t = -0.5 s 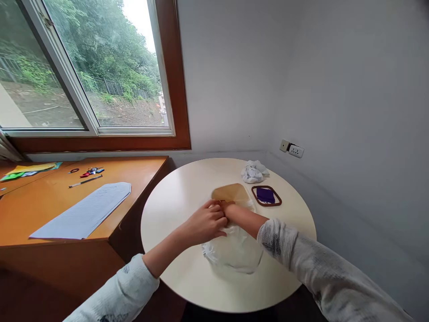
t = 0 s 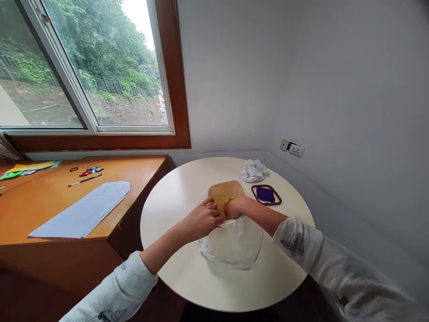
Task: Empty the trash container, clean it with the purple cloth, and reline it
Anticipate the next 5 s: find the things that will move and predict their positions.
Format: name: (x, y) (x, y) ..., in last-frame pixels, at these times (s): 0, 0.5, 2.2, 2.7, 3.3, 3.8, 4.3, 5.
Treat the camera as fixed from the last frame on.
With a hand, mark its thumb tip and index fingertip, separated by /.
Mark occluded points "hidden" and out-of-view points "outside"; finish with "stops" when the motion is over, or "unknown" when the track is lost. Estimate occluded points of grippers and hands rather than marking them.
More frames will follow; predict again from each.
translucent white plastic bag: (231, 236) (231, 230) hidden (224, 203) (225, 204) (225, 209) (226, 213) (225, 213)
small cream trash container: (227, 213) (221, 209) hidden (222, 194) stops
left hand: (220, 222)/(218, 227) (220, 214)/(216, 216) unknown

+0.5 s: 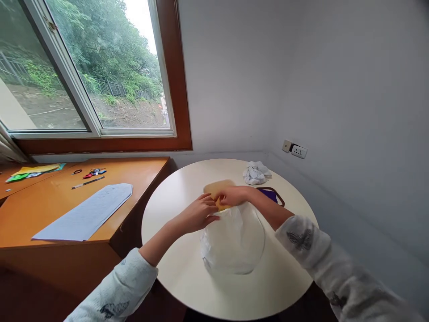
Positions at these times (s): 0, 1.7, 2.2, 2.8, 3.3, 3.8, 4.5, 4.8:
translucent white plastic bag: (232, 235) hidden (225, 206) (226, 207) (225, 213) (227, 217) stops
small cream trash container: (222, 213) hidden (223, 197) stops

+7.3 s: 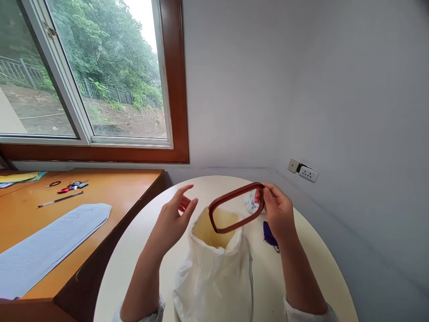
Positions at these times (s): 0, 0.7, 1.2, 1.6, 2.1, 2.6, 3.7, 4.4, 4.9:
brown rim ring: (237, 207) (218, 211) (219, 215) (220, 225) (218, 228) stops
left hand: (198, 200)/(196, 188) (193, 199)/(202, 204) (198, 213)/(204, 202) (200, 219)/(209, 213) (201, 223)/(207, 221) (202, 231)/(206, 219) (208, 238)/(206, 230) (209, 240)/(208, 233) (206, 239)/(205, 237)
right hand: (265, 188)/(257, 188) (243, 222)/(238, 222) (239, 234)/(236, 235) (238, 245)/(235, 246) (238, 249)/(234, 253) (232, 249)/(225, 216) (233, 255)/(228, 206) (234, 255)/(229, 210) (232, 257)/(226, 211)

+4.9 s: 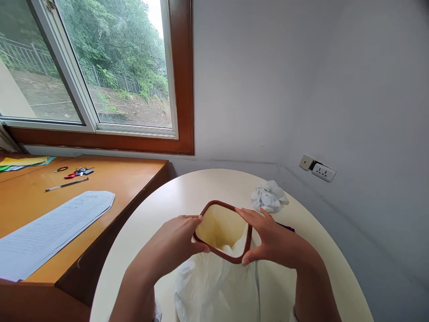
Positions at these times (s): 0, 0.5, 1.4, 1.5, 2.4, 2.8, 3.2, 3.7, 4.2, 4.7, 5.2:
translucent white plastic bag: (218, 284) (218, 284) (218, 284) (218, 284) (222, 310) (243, 304) (274, 279) (290, 259) (293, 248) (293, 245) (288, 237)
small cream trash container: (223, 247) (223, 248) (217, 239) (219, 239) (221, 247) (241, 249) (279, 244) (297, 234) (299, 227) (303, 230) (304, 228)
brown rim ring: (223, 232) (223, 231) (218, 222) (220, 222) (222, 222) (242, 224) (283, 219) (303, 212) (305, 205) (310, 208) (309, 209)
purple cloth: (288, 228) (288, 228) (288, 228) (288, 228) (298, 267) (300, 275) (301, 279) (303, 280) (303, 275) (302, 272) (313, 287)
left hand: (209, 242)/(208, 239) (210, 243)/(207, 241) (203, 243)/(209, 210) (203, 244)/(211, 210) (238, 256)/(224, 258) (258, 262)/(244, 267) (297, 257)/(291, 253) (320, 245)/(313, 240) (324, 234)/(314, 229) (310, 230)/(316, 218) (191, 276)/(199, 253)
right hand: (240, 267)/(233, 210) (239, 267)/(232, 213) (223, 248)/(234, 210) (246, 230)/(251, 203) (298, 268)/(292, 265) (302, 283)/(295, 274) (307, 292)/(301, 281) (315, 297)/(309, 286) (316, 294)/(310, 281) (317, 293)/(309, 279) (297, 291)/(286, 278)

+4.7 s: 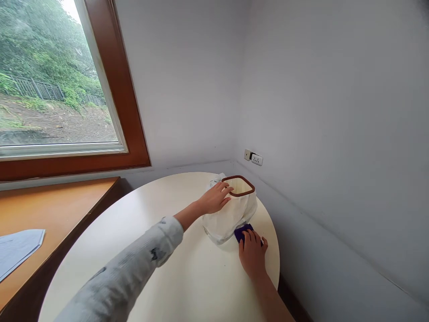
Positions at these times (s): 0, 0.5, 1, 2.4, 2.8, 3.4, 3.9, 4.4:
purple cloth: (244, 233) (252, 241) stops
left hand: (230, 198)/(235, 190) (149, 263)/(156, 244) (153, 282)/(158, 254) (151, 280)/(158, 253) (151, 279)/(158, 253) (167, 233)/(168, 237) (163, 238)/(159, 241) (159, 232)/(154, 239)
right hand: (246, 239)/(243, 233) (229, 240)/(224, 237) (182, 258)/(180, 241) (182, 254)/(180, 240) (183, 255)/(180, 240) (191, 242)/(192, 250) (198, 232)/(197, 235) (222, 198)/(225, 194)

